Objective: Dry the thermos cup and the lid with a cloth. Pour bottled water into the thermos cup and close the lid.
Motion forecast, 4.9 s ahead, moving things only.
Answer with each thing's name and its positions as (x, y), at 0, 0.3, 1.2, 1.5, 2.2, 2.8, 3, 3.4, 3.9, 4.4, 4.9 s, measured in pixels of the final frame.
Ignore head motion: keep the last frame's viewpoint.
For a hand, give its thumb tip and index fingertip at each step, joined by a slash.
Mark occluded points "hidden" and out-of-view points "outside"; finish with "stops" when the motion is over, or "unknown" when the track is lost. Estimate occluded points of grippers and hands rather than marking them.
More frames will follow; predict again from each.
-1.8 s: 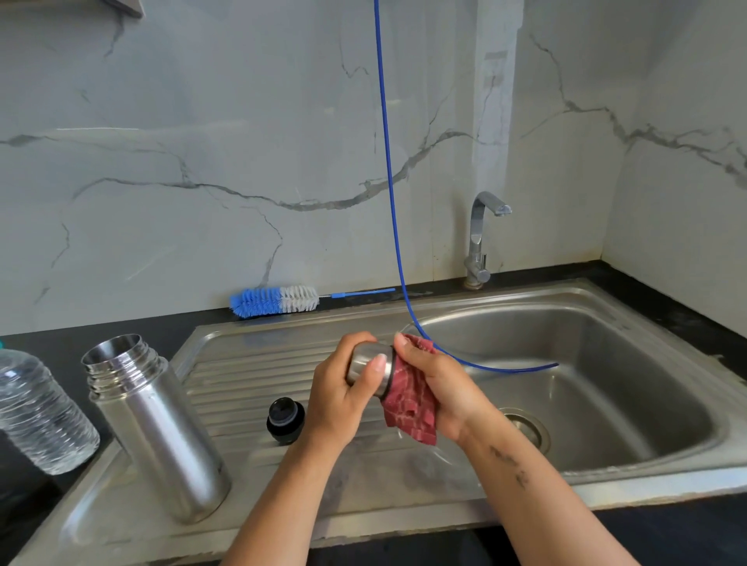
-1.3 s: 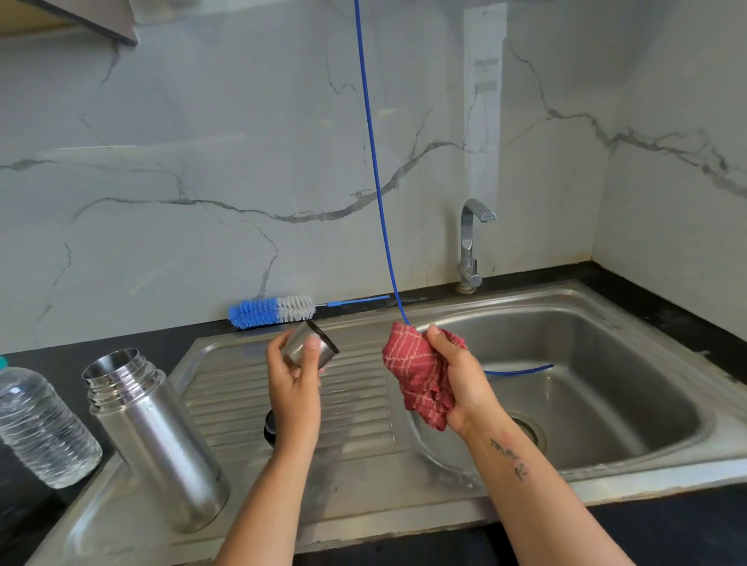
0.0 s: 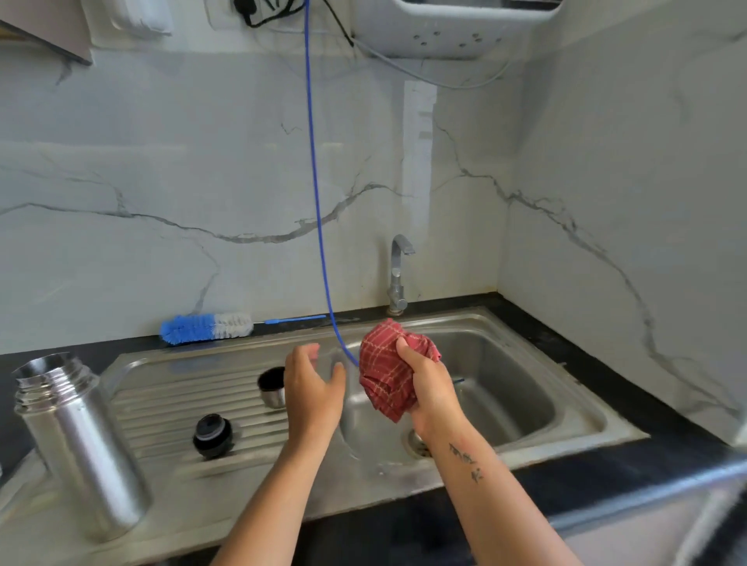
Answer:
red checked cloth: (391, 368) (530, 396) (662, 421) (687, 427) (631, 410) stops
clear plastic water bottle: outside outside outside outside outside outside outside outside outside (237, 405) (248, 404)
teal bottle cap: outside outside outside outside outside outside outside outside outside (211, 323) (215, 327)
left hand: (342, 369)/(324, 352) (446, 401)/(439, 391) (439, 392)/(434, 391) (437, 390)/(432, 390) (376, 404)/(372, 404) outside outside outside (13, 453)/outside (249, 341)/(228, 334) (235, 328)/(233, 329)
right hand: (400, 346)/(400, 347) (528, 377)/(525, 370) (606, 398)/(652, 401) (588, 385)/(633, 391) (430, 386)/(435, 406) (143, 457)/(142, 478) (137, 458)/(131, 474) (151, 454)/(145, 463) (186, 430)/(188, 445) (206, 463)/(219, 421) (216, 452)/(234, 411)

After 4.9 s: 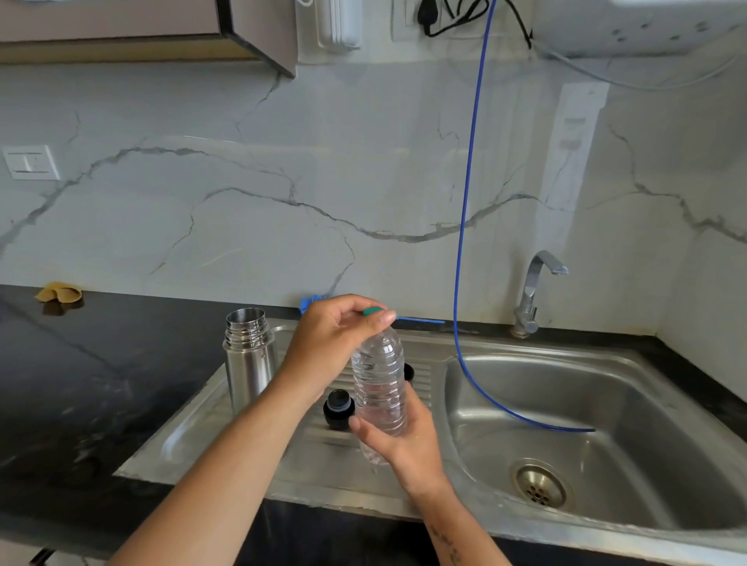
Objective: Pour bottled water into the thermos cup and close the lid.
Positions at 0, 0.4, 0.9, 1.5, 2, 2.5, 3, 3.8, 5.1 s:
clear plastic water bottle: (379, 390) (380, 393) (385, 391) (378, 399) (377, 398) (413, 390) (543, 392) (601, 371) (598, 375)
teal bottle cap: (373, 312) (366, 321) (324, 295) (136, 415) (137, 422) (137, 428) (137, 428) hidden hidden
tall steel thermos flask: (249, 373) (249, 373) (249, 373) (249, 373) (249, 373) (254, 387) (443, 355) (515, 400) (518, 413)
left hand: (393, 316)/(387, 316) (394, 313)/(361, 326) (335, 301)/(318, 294) (155, 418)/(136, 410) (167, 397)/(132, 382) (283, 385)/(248, 363) (479, 360)/(435, 332) (539, 412)/(514, 383) (545, 427)/(517, 395)
right hand: (352, 425)/(370, 393) (351, 424)/(379, 400) (349, 425)/(379, 394) (339, 434)/(369, 394) (341, 434)/(369, 395) (382, 413)/(408, 386) (511, 409)/(537, 387) (583, 397)/(599, 362) (601, 394)/(605, 358)

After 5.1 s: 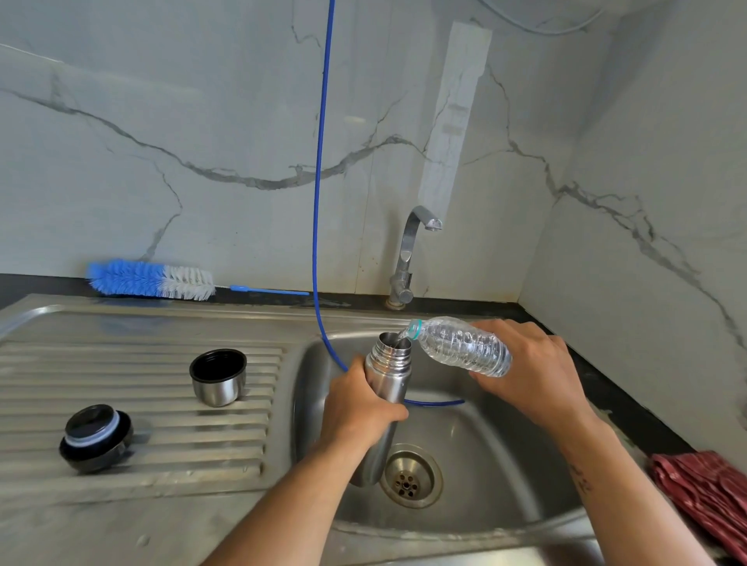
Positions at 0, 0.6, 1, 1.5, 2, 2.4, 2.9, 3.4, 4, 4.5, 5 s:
clear plastic water bottle: (469, 348) (473, 344) (472, 343) (472, 341) (475, 341) (476, 340) (478, 338) (480, 337) stops
right hand: (471, 370)/(476, 327) (477, 365)/(480, 324) (477, 364)/(481, 320) (479, 364)/(488, 321) (481, 359)/(488, 321) (483, 358)/(490, 320) (485, 356)/(494, 319) (490, 353)/(497, 316) (492, 355)/(498, 314) (498, 351)/(502, 311) (498, 351)/(508, 311)

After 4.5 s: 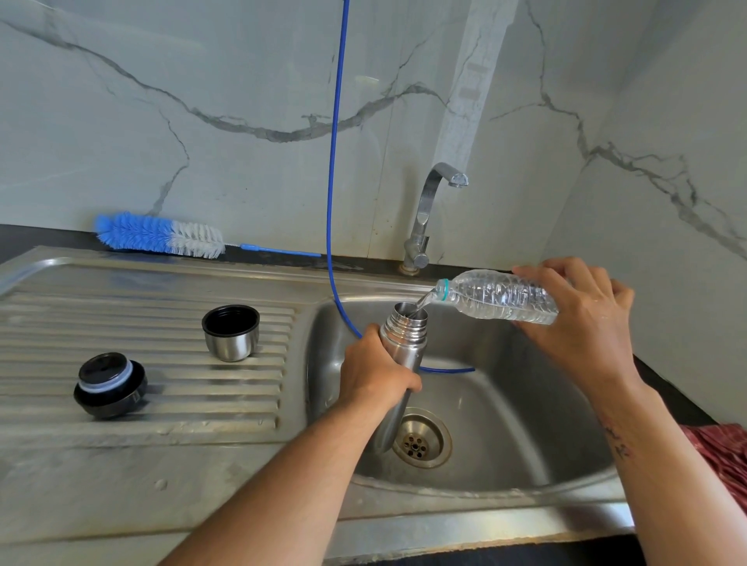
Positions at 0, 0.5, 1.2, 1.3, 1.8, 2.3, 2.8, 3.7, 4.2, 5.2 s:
clear plastic water bottle: (505, 298) (506, 296) (505, 296) (505, 295) (505, 295) (505, 294) (507, 292) (505, 291) (511, 265) (486, 233)
right hand: (520, 316)/(528, 274) (520, 316)/(534, 274) (523, 314)/(534, 272) (523, 314)/(534, 272) (528, 308)/(533, 271) (530, 307)/(533, 271) (535, 307)/(535, 269) (536, 299)/(526, 263) (547, 269)/(524, 235) (521, 241)/(473, 209)

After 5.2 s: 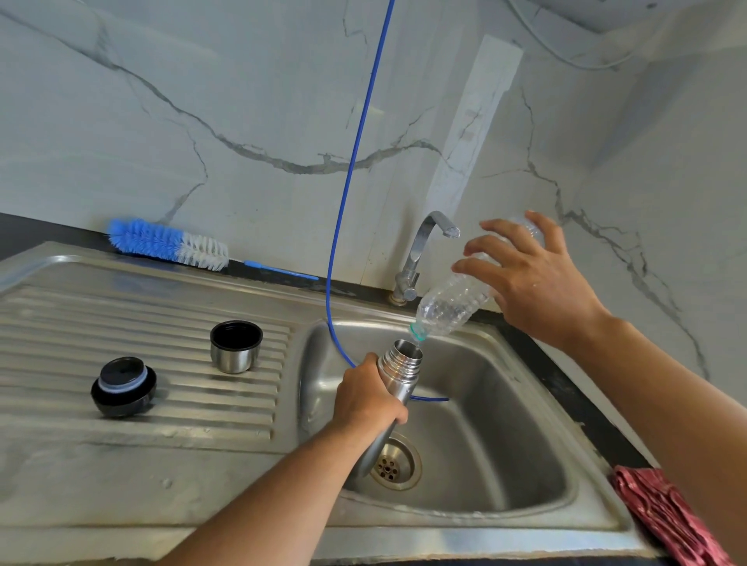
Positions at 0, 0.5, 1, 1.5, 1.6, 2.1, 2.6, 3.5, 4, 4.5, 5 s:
clear plastic water bottle: (472, 284) (474, 292) (482, 357) (436, 362) (397, 355) (251, 357) (248, 367) (226, 378) (194, 396) (217, 384) (211, 388)
teal bottle cap: hidden hidden hidden outside outside outside outside outside (99, 248) (211, 269) (190, 277)
tall steel thermos flask: (386, 405) (385, 402) (393, 367) (320, 357) (238, 355) outside outside outside stops
left hand: (410, 422)/(389, 375) (407, 417)/(387, 372) (421, 374)/(396, 338) (357, 364)/(318, 314) (295, 361)/(254, 305) outside outside outside (108, 264)/(97, 242) (212, 288)/(205, 282) (210, 286)/(214, 260)
right hand: (500, 294)/(463, 263) (507, 295)/(475, 265) (451, 371)/(487, 357) (395, 384)/(426, 375) (361, 384)/(393, 371) (202, 395)/(259, 366) (198, 409)/(257, 373) (175, 420)/(241, 378) (144, 452)/(206, 401) (166, 430)/(225, 371) (166, 436)/(226, 370)

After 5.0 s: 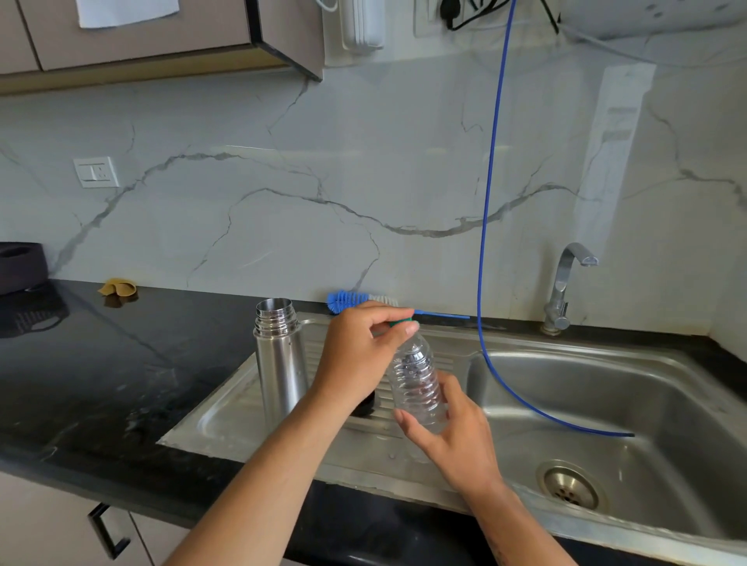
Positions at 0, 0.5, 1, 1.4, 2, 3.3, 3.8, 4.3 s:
clear plastic water bottle: (417, 389) (421, 390) (416, 406) (371, 395) (159, 375) (174, 351) (163, 351) (163, 351)
teal bottle cap: (404, 322) (416, 327) (399, 323) (346, 317) (140, 299) (161, 298) (152, 298) (152, 298)
left hand: (414, 326)/(413, 312) (423, 334)/(424, 318) (411, 327)/(410, 322) (393, 385)/(368, 334) (188, 367)/(155, 325) (193, 341)/(134, 317) (289, 372)/(273, 344) (300, 383)/(286, 363)
right hand: (398, 413)/(422, 379) (400, 410)/(423, 378) (405, 435)/(397, 397) (358, 433)/(355, 401) (350, 390)/(344, 407) (346, 407)/(358, 424) (358, 403)/(363, 416) (353, 412)/(336, 385)

